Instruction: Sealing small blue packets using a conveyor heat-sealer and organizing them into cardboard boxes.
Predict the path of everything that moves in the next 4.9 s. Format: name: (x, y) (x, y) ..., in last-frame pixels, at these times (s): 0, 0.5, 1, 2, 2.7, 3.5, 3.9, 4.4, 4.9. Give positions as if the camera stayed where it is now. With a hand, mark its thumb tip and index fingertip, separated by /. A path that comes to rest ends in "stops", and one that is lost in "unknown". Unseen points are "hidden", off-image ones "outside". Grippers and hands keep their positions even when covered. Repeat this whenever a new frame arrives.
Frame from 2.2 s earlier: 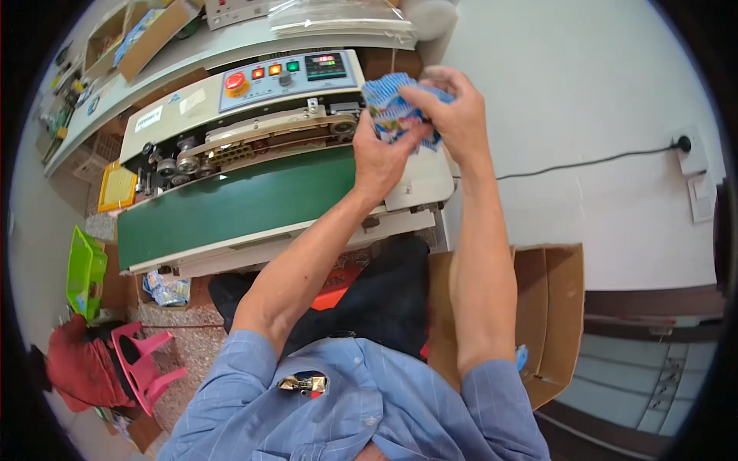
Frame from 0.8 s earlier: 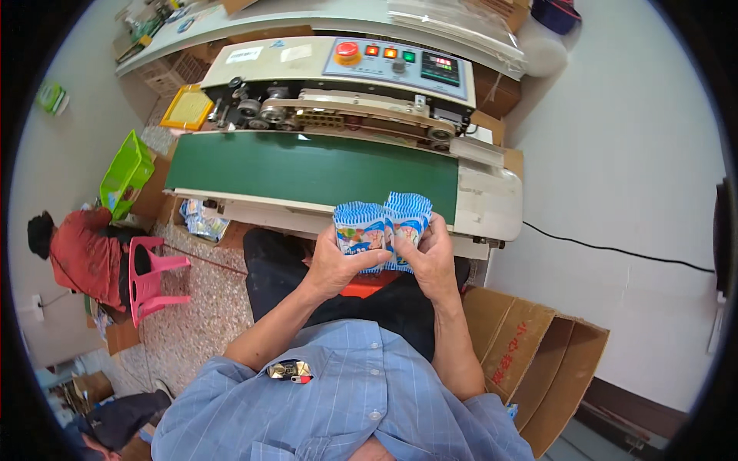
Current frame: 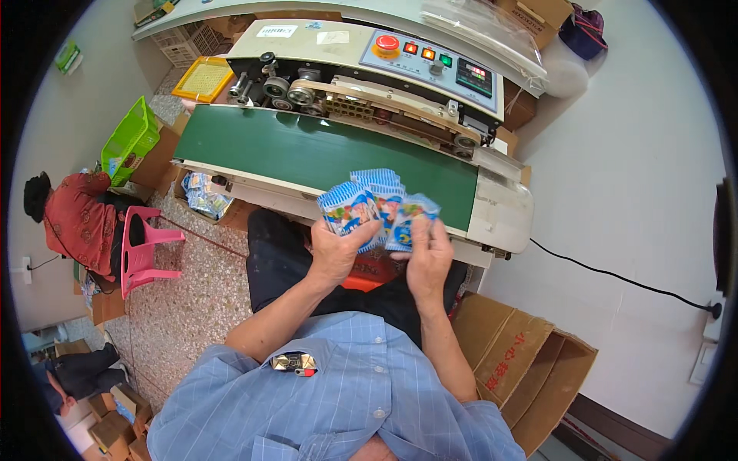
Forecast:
bunch of blue packets: (361, 207) (362, 190) (372, 180) (376, 181) (389, 180) (394, 179) (399, 188) (398, 180) (411, 192)
small blue candy packet: (413, 221) (484, 176) (410, 141) (410, 141) hidden hidden hidden hidden hidden
small blue candy packet: hidden hidden hidden (466, 173) (331, 127) (331, 127) hidden hidden hidden
small blue candy packet: hidden hidden hidden hidden (440, 187) (410, 140) stops
small blue candy packet: hidden hidden hidden hidden hidden hidden (436, 184) (481, 174) (391, 142)
left hand: (377, 225)/(369, 208) (374, 204)/(367, 187) (383, 196)/(373, 178) (388, 195)/(379, 179) (410, 197)/(401, 180) (409, 198)/(400, 181) (419, 206)/(410, 187) (415, 196)/(405, 177) (430, 209)/(425, 191)
right hand: (418, 220)/(410, 216) (483, 182)/(478, 179) (458, 172)/(455, 172) (482, 171)/(477, 177) (453, 199)/(452, 203) (453, 183)/(449, 182) (438, 197)/(438, 197) (495, 183)/(488, 186) (457, 191)/(448, 189)

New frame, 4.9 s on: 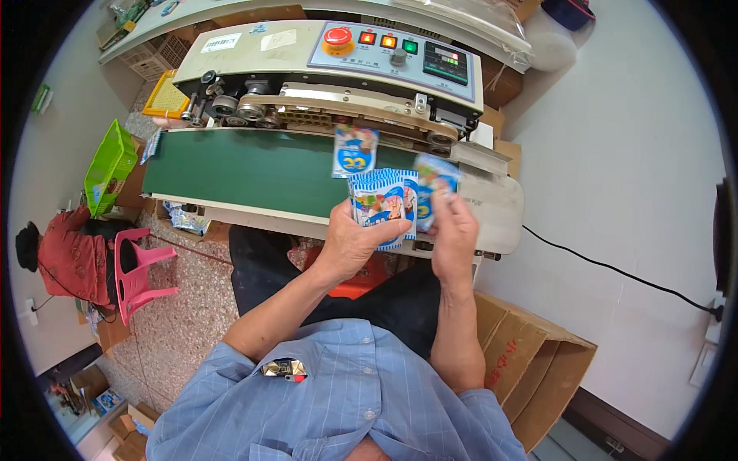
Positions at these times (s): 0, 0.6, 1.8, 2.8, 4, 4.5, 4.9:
bunch of blue packets: (383, 205) (373, 198) (367, 199) (359, 196) (346, 189) (341, 184) (368, 192)
small blue candy packet: (435, 188) (409, 156) (409, 156) hidden hidden hidden hidden
small blue candy packet: hidden (400, 198) (336, 146) (336, 146) hidden hidden hidden
small blue candy packet: hidden hidden (403, 204) (334, 148) (334, 148) hidden hidden
small blue candy packet: hidden hidden hidden (390, 204) (450, 170) (348, 140) (348, 140)
small blue candy packet: hidden hidden hidden hidden (386, 184) (387, 183) (472, 184)
left hand: (404, 223)/(399, 201) (388, 212)/(378, 192) (395, 215)/(388, 195) (388, 211)/(390, 196) (373, 197)/(368, 179) (369, 193)/(366, 178) (383, 203)/(389, 192)
right hand: (436, 197)/(427, 194) (452, 161)/(444, 162) (413, 212)/(406, 208) (405, 220)/(410, 214) (460, 174)/(460, 181) (402, 193)/(395, 185) (470, 185)/(467, 185)

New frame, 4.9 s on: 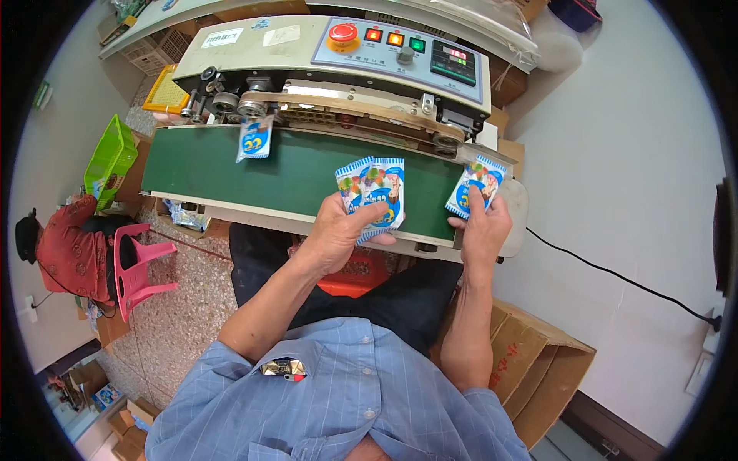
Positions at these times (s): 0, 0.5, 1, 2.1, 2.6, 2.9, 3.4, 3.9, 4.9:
bunch of blue packets: (371, 194) (350, 187) (375, 194) hidden hidden hidden hidden hidden hidden
small blue candy packet: (476, 187) (406, 157) (406, 157) (406, 157) hidden hidden hidden hidden hidden
small blue candy packet: (385, 192) (388, 184) (467, 182) (239, 142) (239, 142) (239, 142) hidden hidden hidden
small blue candy packet: hidden hidden hidden (473, 193) (204, 152) (204, 152) (204, 152) (204, 152) hidden
small blue candy packet: hidden hidden hidden (385, 197) (388, 191) (436, 199) (416, 164) (335, 205) (335, 205)
left hand: (387, 205)/(393, 194) (384, 194)/(381, 184) (389, 201)/(397, 195) (392, 203)/(400, 199) (396, 207)/(395, 202) (418, 231)/(417, 227) (402, 260)/(404, 258) (353, 273)/(349, 267) (334, 270)/(332, 270)
right hand: (474, 188)/(471, 187) (432, 162)/(428, 168) (470, 178)/(462, 178) (478, 188)/(469, 191) (439, 167)/(432, 174) (442, 201)/(435, 194) (438, 158)/(431, 166) (570, 362)/(568, 355) (447, 409)/(456, 404)

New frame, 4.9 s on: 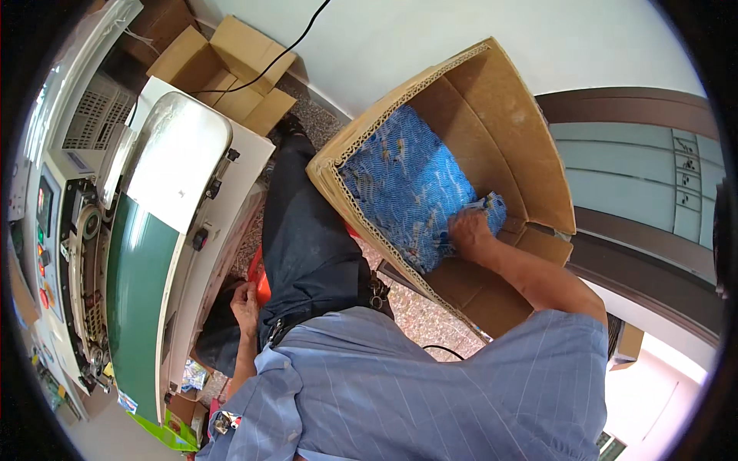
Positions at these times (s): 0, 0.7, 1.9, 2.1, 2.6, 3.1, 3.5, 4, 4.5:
bunch of blue packets: (482, 216) (485, 211) (68, 245) (146, 154) (133, 239) (139, 295) (141, 296) (138, 312) (130, 323)
small blue candy packet: hidden hidden hidden hidden hidden (142, 266) (136, 262) (120, 229) (116, 228)
left hand: (250, 285)/(252, 286) (255, 279)/(256, 278) (107, 247)/(74, 232) (191, 173)/(130, 158) (175, 265)/(134, 228) (146, 307)/(135, 287) (149, 302)/(139, 283) (151, 306)/(135, 297) (143, 315)/(125, 307)
right hand: (458, 241)/(460, 225) (453, 244)/(456, 223) (104, 324)/(67, 250) (148, 210)/(131, 158) (124, 267)/(120, 233) (140, 283)/(139, 271) (143, 251)/(136, 246) (131, 196)/(138, 191) (116, 227)/(120, 224)

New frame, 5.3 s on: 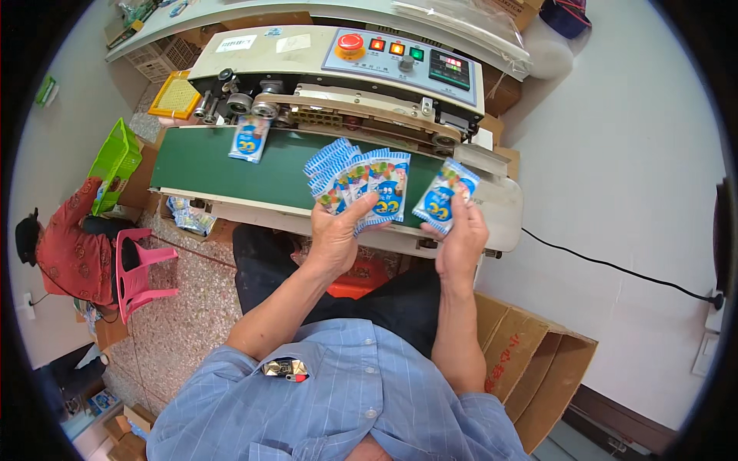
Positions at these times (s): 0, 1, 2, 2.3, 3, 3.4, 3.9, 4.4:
bunch of blue packets: (349, 184) (371, 190) (370, 187) (369, 184) (354, 180) (366, 186) (369, 186) (390, 203)
small blue candy packet: (446, 196) (312, 145) (312, 145) hidden hidden hidden hidden hidden
small blue candy packet: (387, 187) (453, 195) (305, 143) (305, 143) (305, 143) hidden hidden hidden
small blue candy packet: hidden hidden (458, 195) (441, 194) (452, 174) (369, 138) stops
small blue candy packet: hidden hidden (434, 187) (414, 189) (401, 184) (417, 191) (452, 167) (339, 145)
left hand: (375, 197)/(367, 176) (387, 203)/(383, 182) (390, 200)/(387, 183) (396, 203)/(387, 181) (384, 198)/(375, 175) (395, 203)/(387, 181) (392, 199)/(386, 183) (403, 225)/(399, 194)
right hand: (459, 196)/(447, 191) (454, 199)/(449, 193) (464, 193)/(454, 185) (445, 195)/(435, 185) (455, 172)/(449, 170) (426, 194)/(418, 190) (452, 166)/(449, 170) (419, 199)/(415, 197)

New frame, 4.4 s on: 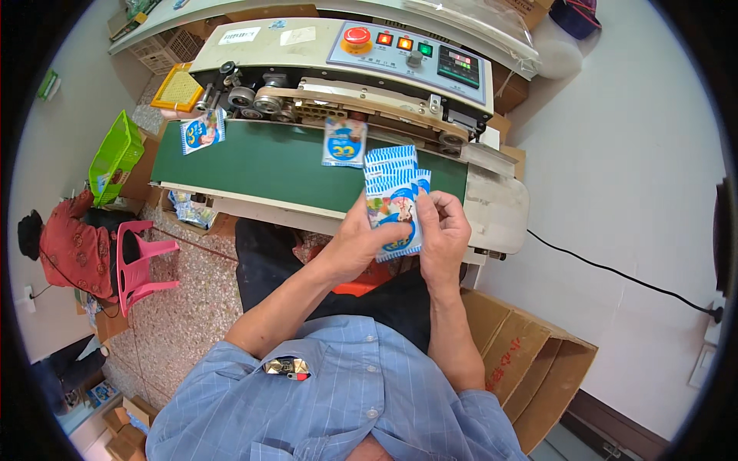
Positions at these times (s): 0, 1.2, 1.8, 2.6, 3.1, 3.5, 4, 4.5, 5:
bunch of blue packets: (395, 202) (378, 190) (369, 182) (361, 177) (362, 171) (384, 183) (373, 184) (380, 190) (388, 200)
small blue candy packet: hidden (440, 192) (457, 171) (281, 135) (281, 135) (281, 135) hidden hidden hidden
small blue candy packet: hidden hidden hidden (470, 193) (414, 156) (414, 156) (414, 156) (414, 156) hidden
small blue candy packet: hidden hidden hidden (392, 195) (393, 191) (446, 195) (450, 168) (334, 140) (334, 140)
left hand: (408, 225)/(405, 193) (393, 209)/(384, 182) (384, 201)/(369, 172) (392, 202)/(381, 178) (391, 194)/(381, 173) (395, 193)/(396, 183) (384, 190)/(383, 174) (398, 203)/(387, 183) (395, 210)/(393, 192)
right hand: (425, 199)/(421, 197) (440, 199)/(432, 199) (471, 167)/(463, 168) (485, 194)/(476, 198) (460, 166)/(451, 169) (453, 203)/(446, 200) (464, 166)/(457, 168) (416, 209)/(418, 205) (430, 209)/(421, 209)

